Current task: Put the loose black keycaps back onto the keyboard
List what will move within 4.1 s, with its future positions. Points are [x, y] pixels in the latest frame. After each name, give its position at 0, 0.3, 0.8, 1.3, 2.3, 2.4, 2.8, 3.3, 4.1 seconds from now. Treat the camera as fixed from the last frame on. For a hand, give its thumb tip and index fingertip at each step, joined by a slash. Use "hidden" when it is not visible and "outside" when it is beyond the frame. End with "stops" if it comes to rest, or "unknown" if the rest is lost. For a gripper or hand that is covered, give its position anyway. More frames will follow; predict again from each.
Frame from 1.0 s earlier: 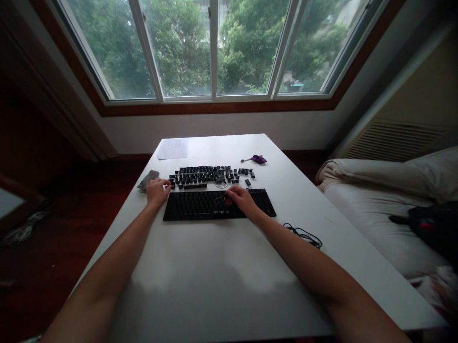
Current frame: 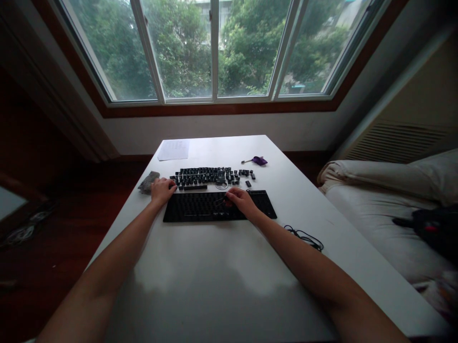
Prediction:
keycap puller: [228, 196] [228, 197] [227, 196] [230, 191] [218, 197] [218, 198] [215, 203] [212, 208] [217, 206]
left hand: [176, 186]/[174, 186] [177, 187]/[175, 186] [184, 189]/[184, 188] [207, 222]/[210, 207] [208, 222]/[211, 213] [208, 222]/[212, 214] stops
right hand: [226, 194]/[228, 197] [227, 193]/[228, 196] [225, 194]/[227, 197] [228, 194]/[230, 190] [216, 202]/[218, 203] [216, 203]/[219, 203] [215, 209]/[217, 209] [211, 216]/[212, 217] [215, 208]/[218, 211]

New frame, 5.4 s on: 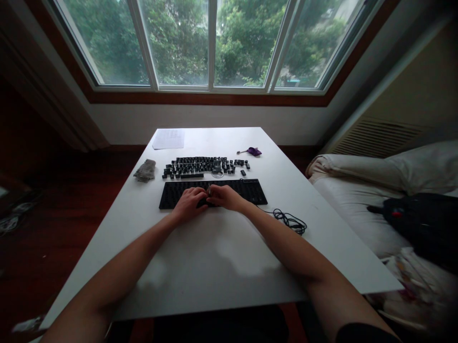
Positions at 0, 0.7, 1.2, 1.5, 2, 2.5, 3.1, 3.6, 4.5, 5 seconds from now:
keycap puller: [210, 191] [213, 192] [216, 192] [219, 190] [216, 190] [214, 190] [215, 190] [217, 190] [217, 190] [224, 184]
black keycap: hidden hidden [213, 201] [214, 195] [209, 193] [206, 193] [207, 193] [208, 191] [204, 192] [200, 182]
left hand: [206, 206]/[208, 200] [205, 207]/[208, 200] [209, 205]/[209, 201] [209, 205]/[208, 199] [205, 198]/[207, 195] [204, 197]/[206, 193] [204, 197]/[208, 193] [204, 196]/[207, 189] [203, 195]/[205, 191] [200, 186]/[203, 182]
right hand: [208, 201]/[210, 198] [211, 198]/[212, 195] [214, 196]/[214, 195] [215, 193]/[216, 192] [215, 193]/[213, 189] [216, 191]/[211, 189] [214, 193]/[210, 190] [218, 189]/[214, 189] [219, 189]/[215, 189] [226, 181]/[223, 181]

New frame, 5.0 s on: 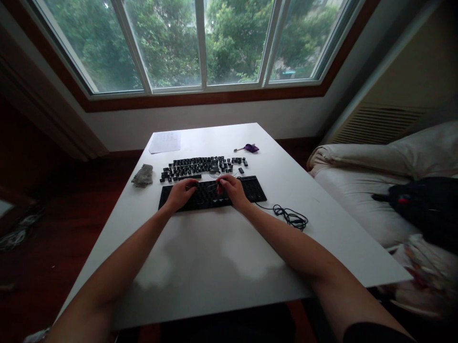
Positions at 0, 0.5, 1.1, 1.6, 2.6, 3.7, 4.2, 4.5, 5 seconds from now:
keycap puller: [220, 185] [229, 180] [229, 179] [220, 181] [211, 195] [215, 193] [219, 189] [221, 188] [225, 188]
black keycap: [196, 184] [207, 173] stops
left hand: [197, 188]/[199, 183] [206, 176]/[209, 174] [208, 176]/[208, 173] [206, 185]/[207, 184] [209, 198]/[209, 196] [207, 198]/[209, 196] [217, 206]/[216, 201] [218, 205]/[216, 200] [215, 201]/[216, 197]
right hand: [221, 181]/[219, 182] [230, 175]/[227, 177] [228, 176]/[226, 176] [219, 188]/[219, 187] [210, 201]/[213, 199] [214, 197]/[213, 198] [216, 192]/[216, 192] [220, 190]/[217, 191] [221, 187]/[219, 189]

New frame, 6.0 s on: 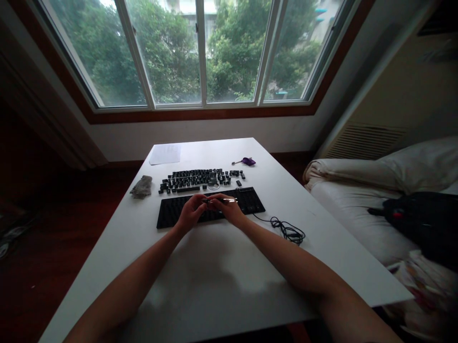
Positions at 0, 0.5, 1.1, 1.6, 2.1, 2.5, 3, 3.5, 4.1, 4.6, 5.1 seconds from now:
keycap puller: [223, 200] [221, 200] [223, 195] [227, 191] [232, 187] [233, 186] [233, 187] stops
black keycap: [206, 200] [206, 199] [198, 196] [201, 191] [209, 183] [212, 184] stops
left hand: [207, 205]/[206, 199] [204, 204]/[206, 197] [197, 195]/[202, 197] [201, 195]/[203, 191] [208, 186]/[210, 183] [212, 187]/[214, 185] [210, 188]/[211, 186] [210, 188]/[211, 185] [208, 188]/[209, 186] [208, 187]/[208, 185] [217, 207]/[219, 206]
right hand: [213, 201]/[209, 200] [213, 203]/[208, 203] [221, 193]/[218, 196] [226, 188]/[223, 191] [233, 184]/[229, 187] [233, 184]/[229, 187] [232, 185]/[229, 188] [232, 186]/[229, 188] [231, 186]/[228, 189] [229, 188]/[229, 187] [229, 196]/[228, 196]

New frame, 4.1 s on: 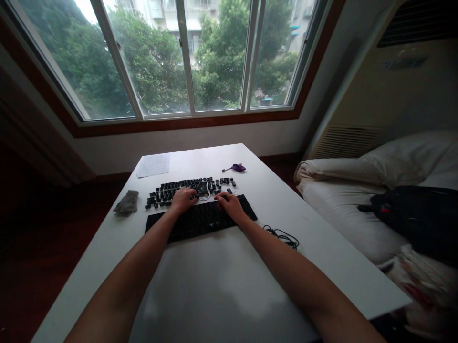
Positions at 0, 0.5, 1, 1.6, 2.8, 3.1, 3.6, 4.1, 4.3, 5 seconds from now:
keycap puller: [219, 199] [219, 198] [217, 200] [214, 213] [214, 212] [219, 203] [215, 204] stops
black keycap: hidden hidden [213, 220] [213, 220] [211, 222] [214, 212] [206, 210] [203, 210] stops
left hand: [196, 199]/[196, 197] [196, 198]/[195, 197] [204, 221]/[206, 219] [206, 231]/[208, 224] [206, 232]/[208, 225] [207, 232]/[208, 223] [203, 219]/[203, 213] [201, 218]/[201, 212] [202, 218]/[204, 217] [199, 216]/[198, 209]
right hand: [218, 197]/[215, 200] [216, 199]/[216, 198] [215, 208]/[214, 207] [213, 219]/[213, 219] [213, 223]/[216, 222] [216, 213]/[214, 213] [209, 211]/[207, 210] [209, 209]/[206, 208] [208, 212]/[205, 210] [208, 207]/[205, 206]

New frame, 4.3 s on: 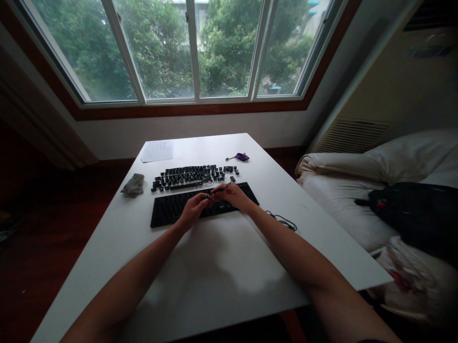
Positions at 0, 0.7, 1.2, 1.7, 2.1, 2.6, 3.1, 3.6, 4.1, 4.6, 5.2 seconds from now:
keycap puller: [220, 188] [220, 186] [219, 187] [220, 188] [220, 188] [225, 186] [228, 184] [233, 182] [233, 183] [233, 183] [226, 190]
black keycap: [210, 195] [208, 192] [206, 192] [205, 194] [208, 195] [208, 195] [210, 191] [208, 178] stops
left hand: [209, 200]/[211, 200] [207, 198]/[205, 193] [204, 196]/[206, 195] [203, 195]/[205, 194] [207, 199]/[208, 195] [207, 200]/[208, 195] [210, 196]/[211, 191] [208, 181]/[210, 179] [207, 182]/[208, 180] [209, 183]/[209, 180] [216, 213]/[219, 203]
right hand: [216, 194]/[212, 193] [216, 190]/[213, 189] [214, 193]/[212, 194] [216, 197]/[212, 197] [217, 192]/[215, 194] [222, 190]/[221, 192] [225, 186]/[223, 189] [232, 179]/[231, 182] [232, 180]/[231, 182] [233, 177]/[230, 182] [225, 192]/[227, 194]

